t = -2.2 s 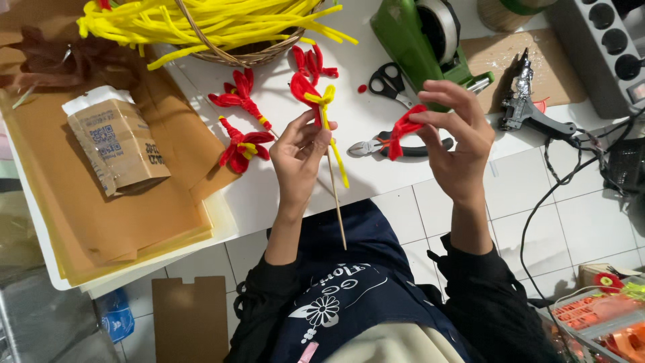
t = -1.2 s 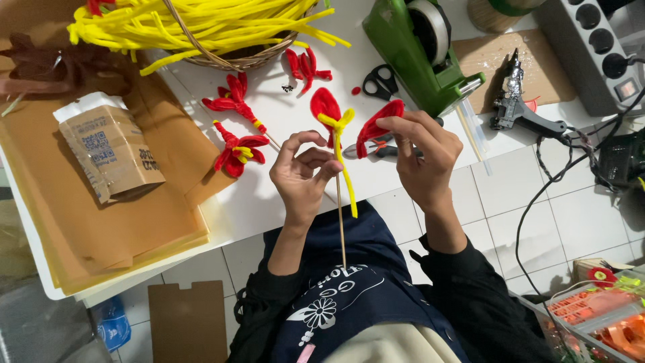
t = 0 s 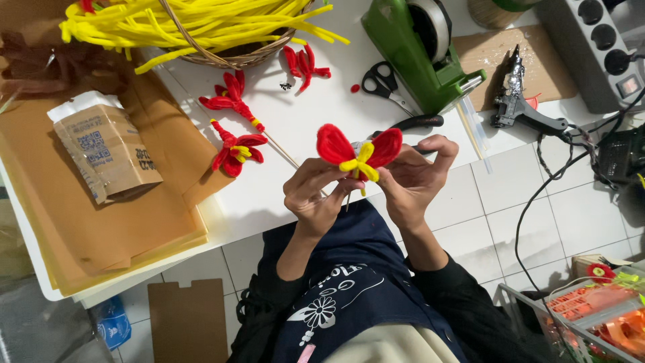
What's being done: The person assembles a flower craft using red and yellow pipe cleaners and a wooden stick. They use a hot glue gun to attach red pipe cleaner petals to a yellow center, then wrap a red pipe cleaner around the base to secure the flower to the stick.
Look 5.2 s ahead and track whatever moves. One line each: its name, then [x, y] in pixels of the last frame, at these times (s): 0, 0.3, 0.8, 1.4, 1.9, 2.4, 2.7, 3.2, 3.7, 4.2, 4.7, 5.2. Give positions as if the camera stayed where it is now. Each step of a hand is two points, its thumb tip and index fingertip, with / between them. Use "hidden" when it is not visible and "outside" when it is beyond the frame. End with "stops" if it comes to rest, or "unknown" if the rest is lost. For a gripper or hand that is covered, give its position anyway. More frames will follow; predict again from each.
pipe cleaner flower on wooden stick: [359, 165] [361, 172] [367, 174] [358, 175] [361, 186] [363, 195] [361, 196] [354, 193] [356, 195] [347, 182] [350, 193] [341, 177]
red pipe cleaner petal: [385, 146] [391, 163] [397, 166] [384, 162] [388, 177] [391, 184] [386, 185] [381, 193] [382, 192] [373, 174] [376, 186] [365, 171]
left hand: [363, 180]/[348, 168] [364, 185]/[349, 174] [369, 187]/[359, 181] [357, 180]/[343, 167] [357, 191]/[346, 181] [362, 197]/[354, 190] [358, 198]/[351, 193] [347, 194]/[340, 190] [350, 198]/[340, 196] [339, 192]/[330, 181] [344, 196]/[335, 191] [338, 184]/[333, 180]
right hand: [372, 168]/[421, 143] [369, 181]/[375, 163] [370, 181]/[376, 165] [367, 183]/[368, 170] [363, 193]/[370, 180] [365, 200]/[371, 189] [359, 202]/[367, 196] [350, 199]/[360, 201] [351, 200]/[361, 207] [347, 189]/[353, 182] [347, 202]/[353, 192] [342, 187]/[349, 183]

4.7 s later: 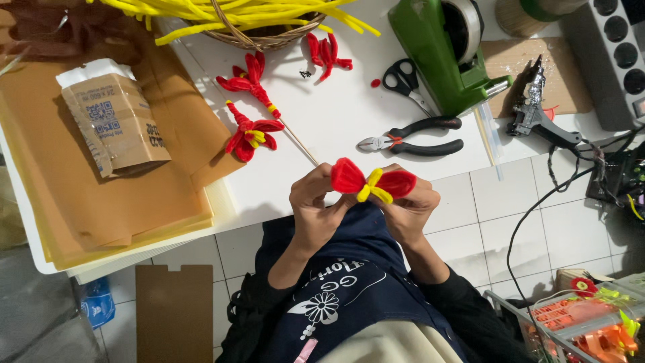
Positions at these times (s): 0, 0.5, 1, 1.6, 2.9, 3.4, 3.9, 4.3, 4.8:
pipe cleaner flower on wooden stick: [371, 188] [363, 171] [345, 147] [352, 153] [401, 154] [414, 192] [418, 206] stops
red pipe cleaner petal: [397, 183] [386, 167] [365, 141] [376, 155] [421, 149] [437, 189] [442, 210] stops
black hot glue gun: [530, 105] [530, 105] [530, 105] [530, 105] [544, 116] [558, 222] [517, 242] [504, 232] [503, 232]
left hand: [365, 190]/[357, 184] [361, 178]/[356, 173] [339, 156]/[338, 152] [347, 159]/[344, 150] [391, 168]/[388, 162] [406, 201]/[409, 183] [406, 206]/[410, 198] stops
right hand: [365, 197]/[373, 187] [361, 181]/[370, 177] [347, 166]/[349, 158] [347, 165]/[357, 161] [546, 147]/[559, 116] [548, 236]/[545, 237] [546, 255]/[515, 235] [530, 241]/[508, 227] [530, 242]/[511, 227]

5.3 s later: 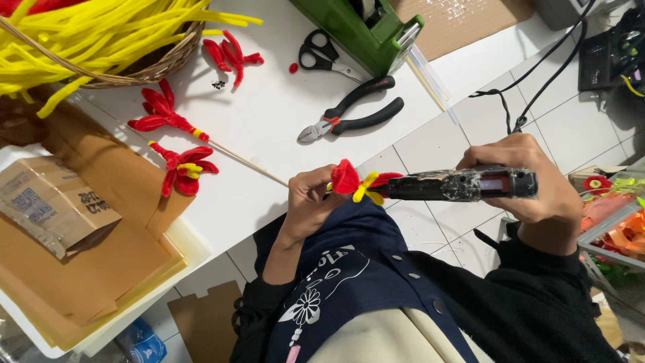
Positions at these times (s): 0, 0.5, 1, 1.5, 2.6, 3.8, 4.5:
pipe cleaner flower on wooden stick: [363, 188] [363, 186] [353, 163] [247, 173] [250, 193] [263, 206] [272, 203]
red pipe cleaner petal: [387, 179] [388, 178] [376, 154] [260, 154] [266, 178] [288, 191] [288, 185]
black hot glue gun: [459, 185] [462, 185] [468, 198] [476, 33] [446, 36] stops
small red round piece: [293, 69] [293, 69] [293, 69] [293, 69] [288, 71] [254, 212] [284, 197]
left hand: [354, 194]/[353, 178] [353, 194]/[354, 178] [344, 175]/[342, 166] [247, 191]/[252, 179] [249, 208]/[249, 194] [264, 214]/[261, 197] [270, 214]/[266, 200]
right hand: [479, 192]/[461, 180] [482, 192]/[466, 180] [471, 182]/[460, 151] [496, 61]/[514, 5] [290, 59]/[286, 71] [234, 215]/[228, 214] [300, 210]/[299, 232]

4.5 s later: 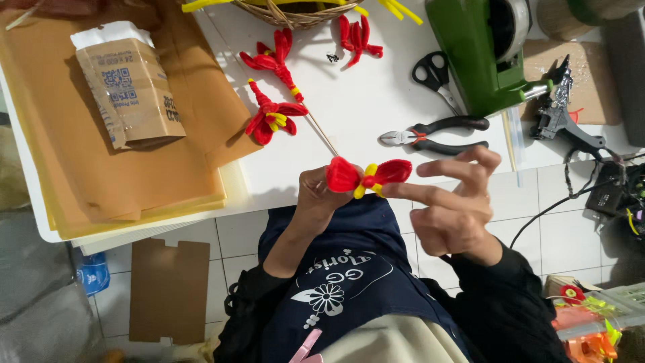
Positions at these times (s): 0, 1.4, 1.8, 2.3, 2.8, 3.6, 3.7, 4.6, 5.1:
pipe cleaner flower on wooden stick: [367, 182] [363, 180] [349, 118] [350, 77] [363, 79] stops
red pipe cleaner petal: [393, 171] [395, 173] [368, 103] [364, 62] [379, 67] stops
black hot glue gun: [555, 108] [555, 108] [555, 108] [555, 108] [555, 108] [555, 108] [555, 108] [596, 113] [524, 200]
small red round piece: [368, 182] [365, 179] [349, 113] hidden hidden hidden hidden hidden hidden
red pipe cleaner petal: [359, 42] [359, 42] [359, 42] [403, 46] [386, 142] [414, 178] [416, 177] [398, 136] [405, 151]
left hand: [358, 190]/[359, 176] [354, 189]/[354, 173] [344, 134]/[344, 121] [358, 105]/[343, 87] [381, 138]/[391, 120] [414, 178]/[421, 181] [409, 171]/[418, 179] [395, 139]/[405, 144] [404, 149]/[405, 162]
right hand: [431, 195]/[409, 216] [398, 206]/[404, 210] [433, 63]/[421, 49] [406, 68]/[411, 63] [399, 153]/[397, 158] [444, 176]/[438, 174] [465, 173]/[449, 162] [577, 142]/[580, 144] [513, 217]/[511, 220]

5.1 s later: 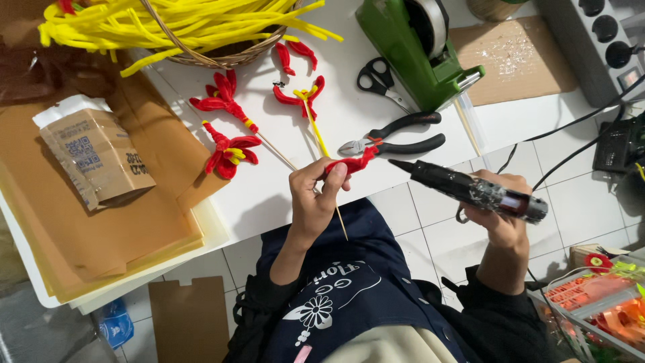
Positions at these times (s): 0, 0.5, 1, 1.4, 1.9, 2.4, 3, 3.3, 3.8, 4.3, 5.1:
black hot glue gun: [474, 190] [450, 189] [455, 184] [453, 183] [453, 186] [453, 185] [561, 176] [541, 101] [503, 86] [497, 90] [497, 90]
red pipe cleaner petal: [352, 163] [358, 168] [357, 167] [359, 168] [359, 169] [359, 169] [355, 164] [345, 161] [321, 167] [346, 194] [375, 145]
left hand: [342, 165]/[350, 175] [350, 163]/[356, 180] [348, 163]/[354, 182] [349, 164]/[354, 185] [353, 163]/[356, 184] [352, 165]/[356, 186] [338, 166]/[352, 173] [327, 161]/[339, 177] [299, 156]/[326, 173] [336, 165]/[321, 198] [306, 110]/[298, 114]
right hand: [468, 208]/[470, 211] [449, 212]/[453, 210] [452, 206]/[453, 206] [451, 206]/[453, 206] [450, 209]/[452, 207] [450, 204]/[456, 207] [520, 179]/[547, 160] [542, 149]/[560, 112] [529, 120]/[544, 97] [362, 166]/[349, 165] [377, 135]/[375, 117]

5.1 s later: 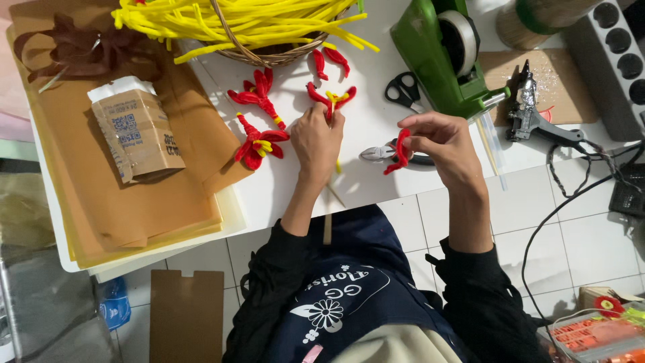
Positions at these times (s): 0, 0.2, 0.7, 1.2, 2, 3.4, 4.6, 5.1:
pipe cleaner flower on wooden stick: [334, 104] [342, 111] [350, 180] [357, 196] [360, 194] [361, 194] [356, 192] [356, 197]
red pipe cleaner petal: [348, 96] [363, 108] [375, 176] [384, 195] [387, 190] [387, 190] [383, 191] [383, 198]
small red round piece: hidden hidden [350, 179] [357, 196] [361, 194] [361, 193] [356, 192] [356, 197]
red pipe cleaner petal: [401, 150] [421, 143] [403, 124] [361, 159] [356, 172] [354, 174] [351, 173] [350, 177]
left hand: [336, 113]/[327, 116] [338, 125]/[337, 121] [346, 191]/[338, 179] [348, 205]/[338, 208] [349, 205]/[340, 202] [351, 206]/[337, 193] [352, 200]/[346, 186] [351, 202]/[342, 190]
right hand: [402, 142]/[402, 125] [426, 133]/[424, 119] [409, 118]/[414, 99] [358, 158]/[361, 142] [353, 174]/[355, 159] [351, 162]/[349, 159] [348, 161]/[347, 159] [347, 166]/[346, 162]

